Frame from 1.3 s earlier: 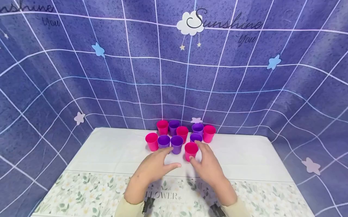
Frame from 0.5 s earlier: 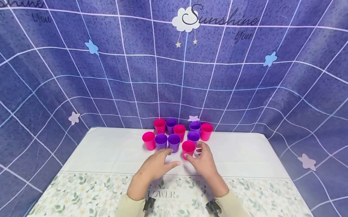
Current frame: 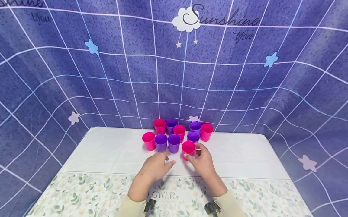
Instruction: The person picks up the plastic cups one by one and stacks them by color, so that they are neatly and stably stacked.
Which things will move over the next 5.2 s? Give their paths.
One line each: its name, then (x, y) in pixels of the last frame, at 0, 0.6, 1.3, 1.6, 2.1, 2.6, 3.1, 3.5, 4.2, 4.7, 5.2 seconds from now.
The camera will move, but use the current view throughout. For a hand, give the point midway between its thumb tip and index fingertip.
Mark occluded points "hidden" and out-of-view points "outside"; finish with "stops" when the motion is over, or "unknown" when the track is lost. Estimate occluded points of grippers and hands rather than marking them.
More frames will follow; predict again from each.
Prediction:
pink plastic cup: (188, 150) (186, 153) (181, 155) (179, 157) (176, 160) stops
left hand: (169, 158) (172, 156) (176, 156) (177, 157) (175, 160) (175, 161) (175, 163) stops
right hand: (186, 149) (184, 151) (179, 153) (178, 155) (181, 152) (194, 145) (208, 141) (211, 139) (208, 131) stops

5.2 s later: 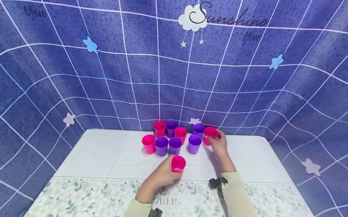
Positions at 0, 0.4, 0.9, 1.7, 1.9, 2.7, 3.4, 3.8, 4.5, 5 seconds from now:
pink plastic cup: (210, 136) (213, 135) (216, 133) (210, 137) (208, 137) (192, 145) (187, 150) (184, 153) (178, 158) (177, 158)
right hand: (208, 133) (210, 132) (216, 130) (210, 132) (208, 132) (191, 141) (185, 146) (181, 152) (176, 160) (176, 161)

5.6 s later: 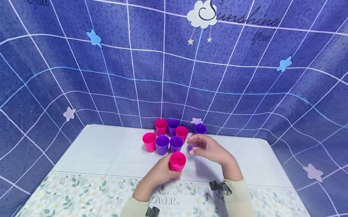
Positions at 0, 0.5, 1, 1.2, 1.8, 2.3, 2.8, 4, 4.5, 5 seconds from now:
pink plastic cup: (182, 133) (182, 133) (182, 133) (182, 133) (182, 134) (185, 130) (191, 126) (194, 131) (191, 138) (183, 149)
right hand: (186, 147) (186, 134) (181, 136) (181, 137) (180, 140) (183, 136) (187, 133) (185, 129) (184, 136) (177, 145)

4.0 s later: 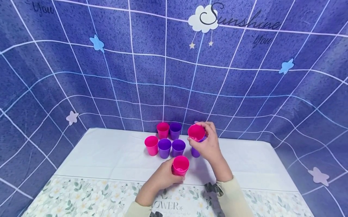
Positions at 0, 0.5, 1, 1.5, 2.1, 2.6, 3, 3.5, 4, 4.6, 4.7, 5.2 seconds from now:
pink plastic cup: (196, 134) (193, 141) (186, 152) (183, 156) (181, 161) (181, 162) (181, 163) (181, 162) (180, 166) (181, 162) stops
right hand: (187, 132) (186, 139) (179, 148) (177, 154) (175, 162) (175, 166) (175, 167) (172, 160) (166, 148) (156, 141) (155, 141) (152, 141)

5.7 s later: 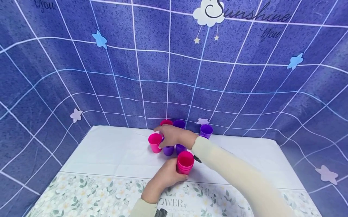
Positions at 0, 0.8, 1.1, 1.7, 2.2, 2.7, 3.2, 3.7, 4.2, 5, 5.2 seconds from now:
pink plastic cup: (156, 143) (155, 143) (157, 137) (161, 132) (164, 130) (173, 132) (183, 138) (189, 146) (191, 147) (189, 151) (188, 152)
right hand: (153, 139) (149, 140) (152, 135) (157, 130) (162, 128) (173, 130) (182, 134) (183, 141) (183, 144) (180, 150) (179, 150)

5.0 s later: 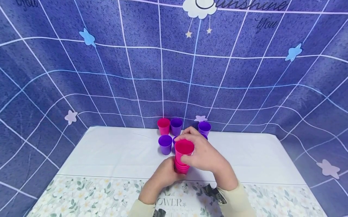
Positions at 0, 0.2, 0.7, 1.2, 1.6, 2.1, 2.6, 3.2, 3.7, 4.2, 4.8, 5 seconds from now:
left hand: (181, 169) (181, 169) (181, 168) (183, 167) (183, 167) (183, 166) (184, 163) stops
right hand: (175, 149) (175, 150) (176, 152) (176, 158) (177, 160) (176, 160) (177, 160) (174, 154) (175, 142) (175, 136) (172, 135) (172, 135)

